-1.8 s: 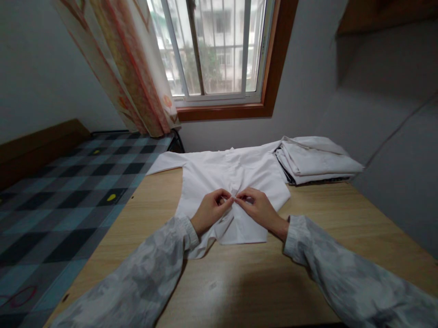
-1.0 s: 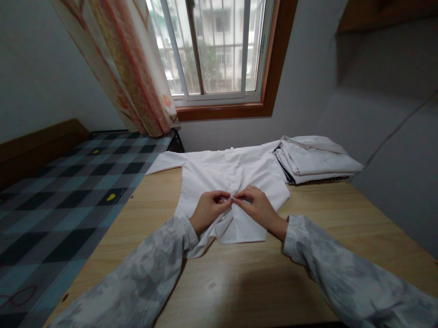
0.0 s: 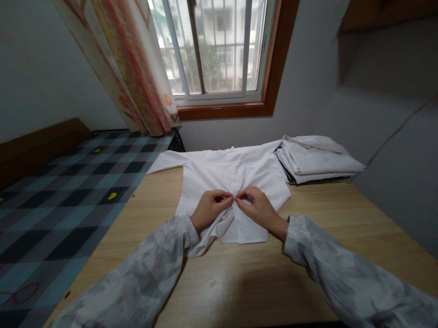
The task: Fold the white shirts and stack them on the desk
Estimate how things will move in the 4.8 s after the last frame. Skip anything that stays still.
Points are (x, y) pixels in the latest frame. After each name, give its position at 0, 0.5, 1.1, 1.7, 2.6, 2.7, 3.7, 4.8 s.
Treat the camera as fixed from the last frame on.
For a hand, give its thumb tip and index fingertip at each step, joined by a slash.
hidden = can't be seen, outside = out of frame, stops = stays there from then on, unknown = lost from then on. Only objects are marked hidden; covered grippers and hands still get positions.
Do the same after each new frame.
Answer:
left hand: (235, 200)/(235, 200) (235, 200)/(234, 199) (235, 202)/(234, 200) (235, 205)/(232, 207) (233, 204)/(233, 202) (232, 204)/(232, 202) (216, 220)/(218, 219) (222, 215)/(220, 214)
right hand: (237, 200)/(237, 202) (237, 200)/(237, 202) (238, 200)/(237, 201) (236, 201)/(236, 202) (237, 200)/(236, 201) (237, 200)/(236, 201) (272, 221)/(270, 206) (277, 202)/(271, 195)

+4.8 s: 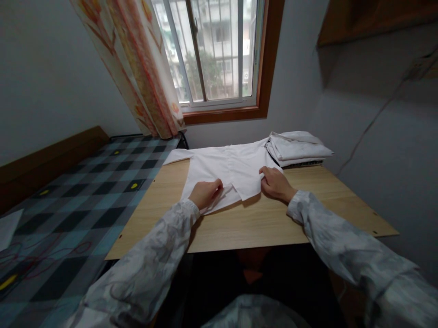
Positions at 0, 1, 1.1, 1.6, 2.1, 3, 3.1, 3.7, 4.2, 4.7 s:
left hand: (221, 190)/(220, 190) (213, 217)/(217, 193) (215, 209)/(218, 192) (211, 196)/(213, 183) (206, 191)/(205, 180) (203, 182)/(202, 174) (213, 178)/(211, 167) (203, 181)/(200, 171) (198, 168)/(196, 163) (207, 169)/(206, 165)
right hand: (263, 180)/(259, 176) (300, 194)/(284, 186) (287, 193)/(276, 184) (235, 204)/(231, 204) (252, 198)/(247, 197) (260, 177)/(259, 168) (252, 175)/(250, 163) (256, 178)/(254, 168) (276, 146)/(284, 138) (287, 134)/(288, 134)

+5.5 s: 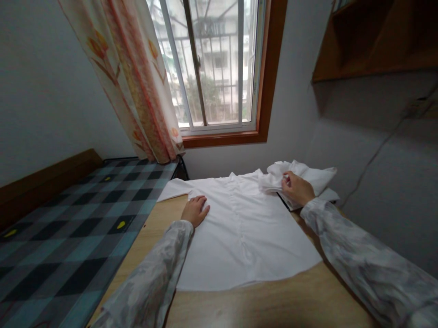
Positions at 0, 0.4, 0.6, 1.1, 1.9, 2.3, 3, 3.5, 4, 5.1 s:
folded white collared shirt: (305, 178) (301, 178) (301, 178) (300, 179) (306, 180) (293, 177) (298, 181) (305, 181) (300, 183) (304, 184)
left hand: (208, 206)/(208, 200) (208, 206)/(208, 200) (208, 206)/(208, 200) (208, 206)/(208, 200) (228, 212)/(225, 203) stops
right hand: (284, 181)/(283, 175) (294, 181)/(294, 178) (293, 177)/(295, 176) (294, 172)/(296, 164) (278, 178)/(273, 170) (287, 172)/(291, 166) (309, 164)/(314, 162) (287, 178)/(288, 173) (307, 173)/(318, 174) (333, 181)/(335, 178)

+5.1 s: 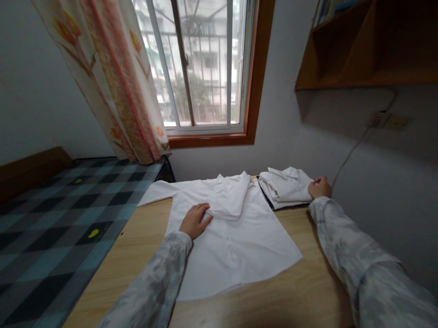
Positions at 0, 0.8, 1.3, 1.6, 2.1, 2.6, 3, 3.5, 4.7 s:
white button-up shirt: (226, 230) (226, 230) (226, 230) (224, 234) (215, 235) (214, 237) (195, 250) (176, 239) (177, 220)
left hand: (211, 216)/(212, 208) (211, 216)/(212, 208) (211, 217)/(212, 209) (207, 221)/(207, 218) (213, 206)/(210, 209) (219, 215)/(219, 208) (205, 240)/(212, 234) (182, 226)/(186, 225) (222, 209)/(221, 204)
right hand: (313, 183)/(314, 181) (272, 186)/(277, 177) (250, 199)/(250, 188) (240, 200)/(253, 188) (229, 212)/(224, 209) unknown

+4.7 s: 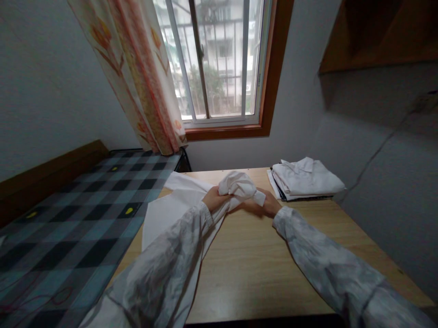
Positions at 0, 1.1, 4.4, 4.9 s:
white button-up shirt: (195, 202) (201, 210) (217, 213) (221, 216)
left hand: (235, 195)/(234, 191) (186, 187)/(185, 194) (167, 192)/(161, 193) (194, 185)/(189, 186)
right hand: (246, 202)/(243, 193) (265, 183)/(266, 183) (322, 173)/(334, 175) (281, 176)/(281, 177)

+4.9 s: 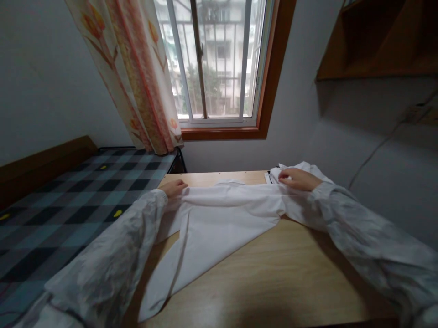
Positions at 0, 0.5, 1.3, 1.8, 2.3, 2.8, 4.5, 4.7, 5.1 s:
white button-up shirt: (218, 220) (217, 221) (221, 219) (223, 210) (221, 206) (220, 202) (225, 196) (231, 203) (233, 206)
left hand: (189, 187)/(185, 189) (197, 187)/(190, 187) (209, 206)/(207, 194) (191, 263)/(204, 231) (195, 233)/(203, 219) (198, 227)/(203, 213) (198, 224)/(196, 226) (199, 224)/(199, 224) (197, 220)/(187, 220)
right hand: (280, 180)/(280, 181) (257, 181)/(258, 181) (246, 208)/(244, 198) (299, 207)/(305, 193) unknown

